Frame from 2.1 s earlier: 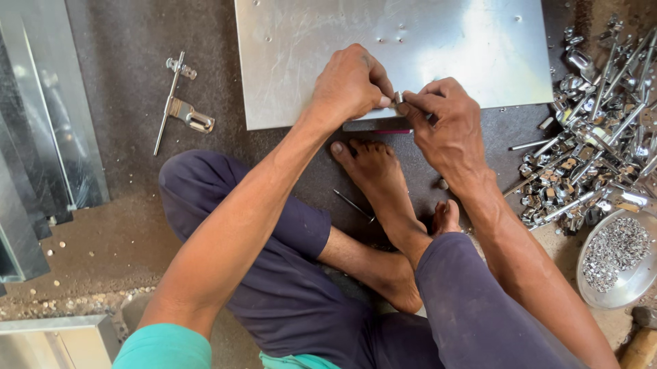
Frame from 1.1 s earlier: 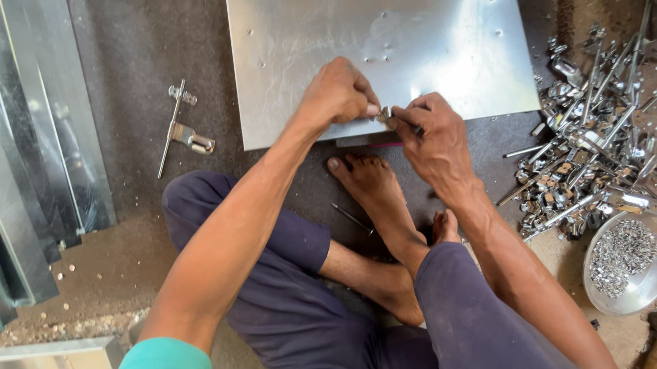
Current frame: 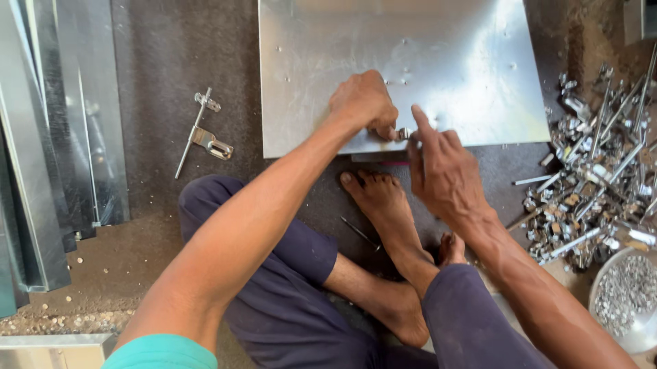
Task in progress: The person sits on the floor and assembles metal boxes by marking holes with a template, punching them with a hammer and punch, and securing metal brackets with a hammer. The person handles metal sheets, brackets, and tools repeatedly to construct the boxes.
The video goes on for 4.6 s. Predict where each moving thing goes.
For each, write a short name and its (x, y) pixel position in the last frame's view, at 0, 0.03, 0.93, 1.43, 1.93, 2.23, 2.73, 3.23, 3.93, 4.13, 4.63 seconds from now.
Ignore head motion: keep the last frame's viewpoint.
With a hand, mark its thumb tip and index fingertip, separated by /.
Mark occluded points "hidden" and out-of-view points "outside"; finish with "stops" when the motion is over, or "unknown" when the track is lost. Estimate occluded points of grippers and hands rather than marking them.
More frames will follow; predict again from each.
shallow sheet-metal box panel: (398, 67) (398, 67) outside (367, 49) (351, 33) (354, 39) (349, 34) (342, 30) (358, 48) (361, 71) (360, 75)
left hand: (390, 129)/(380, 117) (389, 124)/(381, 116) (491, 187)/(504, 176) (338, 121)/(345, 122) (353, 97)/(359, 101) (353, 92)/(356, 98) (348, 94)/(348, 99) (348, 89)/(340, 92) (358, 124)/(352, 132) (366, 160)/(365, 160) (365, 158)/(359, 156)
right hand: (411, 148)/(416, 109) (408, 150)/(411, 112) (591, 84)/(616, 37) (433, 124)/(402, 124) (428, 162)/(438, 148) (412, 158)/(439, 151) (407, 173)/(414, 160) (442, 165)/(458, 137) (475, 125)/(458, 117) (481, 150)/(475, 146) (470, 153)/(475, 152)

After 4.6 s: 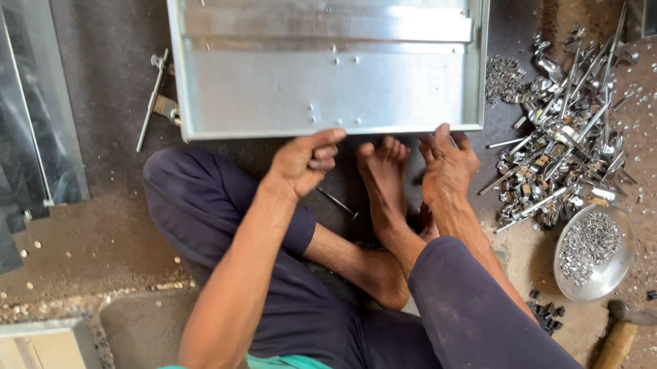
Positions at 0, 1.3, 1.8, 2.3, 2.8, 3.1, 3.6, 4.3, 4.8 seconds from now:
shallow sheet-metal box panel: (328, 43) (340, 60) (338, 52) (308, 29) (305, 50) (315, 48) (324, 57) (325, 63) (342, 50)
small wooden-handled hammer: (455, 209) (455, 209) (455, 209) (455, 209) (455, 209) (451, 205) (401, 157) (443, 125) (479, 99)
left hand: (337, 133)/(331, 131) (335, 123)/(337, 120) (332, 125)/(333, 119) (311, 123)/(315, 120) (316, 121)/(314, 111) (325, 126)/(321, 113) (328, 125)/(317, 100) (329, 129)/(320, 105) (311, 120)/(319, 113)
right hand: (444, 125)/(449, 125) (365, 145)/(388, 121) (371, 153)/(377, 123) (379, 155)/(390, 129) (391, 176)/(408, 155) (458, 238)/(472, 227) (415, 200)/(421, 204) (413, 185)/(421, 184) (447, 163)/(452, 172)

